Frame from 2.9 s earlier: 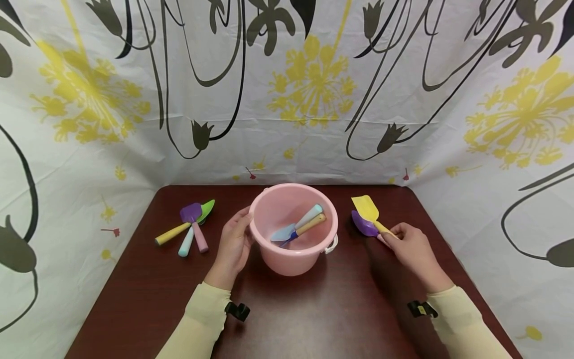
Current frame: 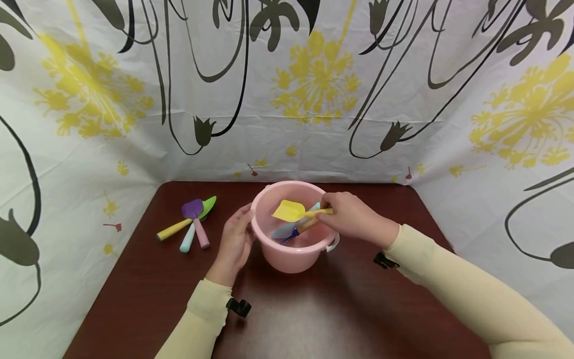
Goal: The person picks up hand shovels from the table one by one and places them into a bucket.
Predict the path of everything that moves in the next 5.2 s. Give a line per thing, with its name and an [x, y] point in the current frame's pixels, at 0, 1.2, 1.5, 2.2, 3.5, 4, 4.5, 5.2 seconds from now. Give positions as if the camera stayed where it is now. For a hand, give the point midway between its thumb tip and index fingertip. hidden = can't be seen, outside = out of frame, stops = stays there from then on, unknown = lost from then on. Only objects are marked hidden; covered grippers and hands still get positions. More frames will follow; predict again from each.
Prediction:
yellow toy shovel: [304, 212] [292, 226] [289, 229] [285, 232] [290, 231] stops
purple pointed trowel with pink handle: [363, 218] [363, 218] [363, 218] [363, 218] [363, 218] [363, 218] [363, 218] [376, 228]
right hand: [324, 215] [310, 225] [310, 227] [305, 232] [333, 200] [383, 218] [395, 229] [393, 241]

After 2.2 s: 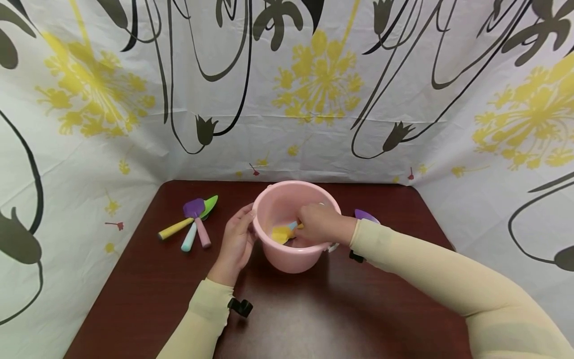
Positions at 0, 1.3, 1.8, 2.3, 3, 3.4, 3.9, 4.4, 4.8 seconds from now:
purple pointed trowel with pink handle: [368, 217] [368, 217] [368, 217] [368, 217] [382, 231] [380, 230] [381, 229] [381, 226] [380, 224]
right hand: [308, 232] [335, 201] [386, 218] [398, 230] [395, 242] [397, 245] [398, 243] [399, 235] [403, 230]

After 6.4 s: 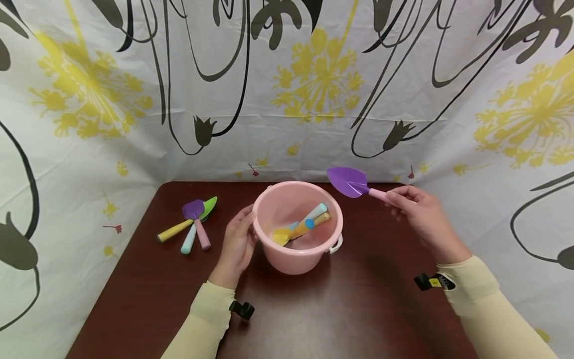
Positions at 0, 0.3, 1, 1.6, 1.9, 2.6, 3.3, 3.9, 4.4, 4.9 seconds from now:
purple pointed trowel with pink handle: [366, 190] [354, 188] [324, 187] [312, 194] [311, 197] [302, 205] [295, 213] [289, 216] [284, 228] [281, 232]
right hand: [391, 196] [380, 192] [347, 187] [330, 192] [324, 195] [312, 203] [304, 210] [292, 221] [289, 230] [286, 235]

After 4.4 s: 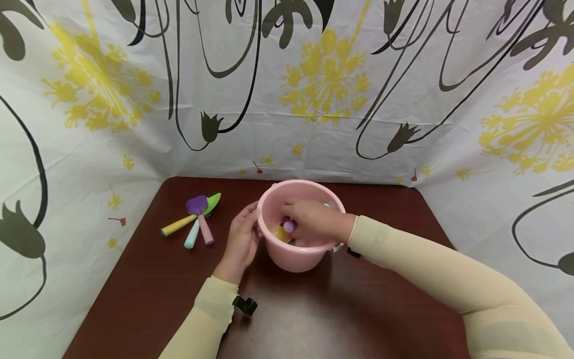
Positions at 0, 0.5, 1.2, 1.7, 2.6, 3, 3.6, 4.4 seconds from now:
right hand: [294, 228] [291, 233] [291, 238] [293, 236] [333, 197] [351, 198] [346, 203] [343, 203]

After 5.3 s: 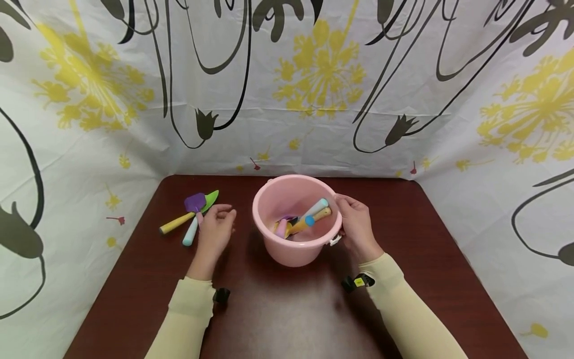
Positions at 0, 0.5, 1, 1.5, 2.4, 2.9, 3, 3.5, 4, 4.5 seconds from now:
purple square shovel with pink handle: [197, 211] [197, 211] [199, 210] [199, 210] [199, 206] [196, 203] [196, 202] [197, 194] [204, 187] [217, 172]
left hand: [237, 208] [211, 222] [209, 222] [208, 220] [202, 216] [195, 207] [195, 203] [194, 193] [199, 184] [206, 172]

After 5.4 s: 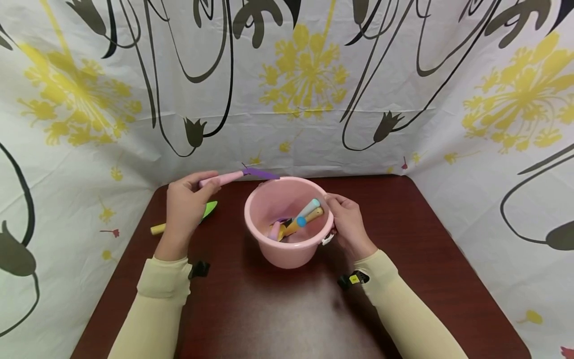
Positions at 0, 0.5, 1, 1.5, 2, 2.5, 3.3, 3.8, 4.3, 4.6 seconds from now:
purple square shovel with pink handle: [240, 175] [260, 184] [276, 192] [280, 196] [283, 201] [286, 205] [286, 211] [285, 215] stops
left hand: [224, 177] [244, 183] [263, 189] [272, 191] [282, 195] [287, 198] [288, 207] [289, 211] [286, 218] [286, 217]

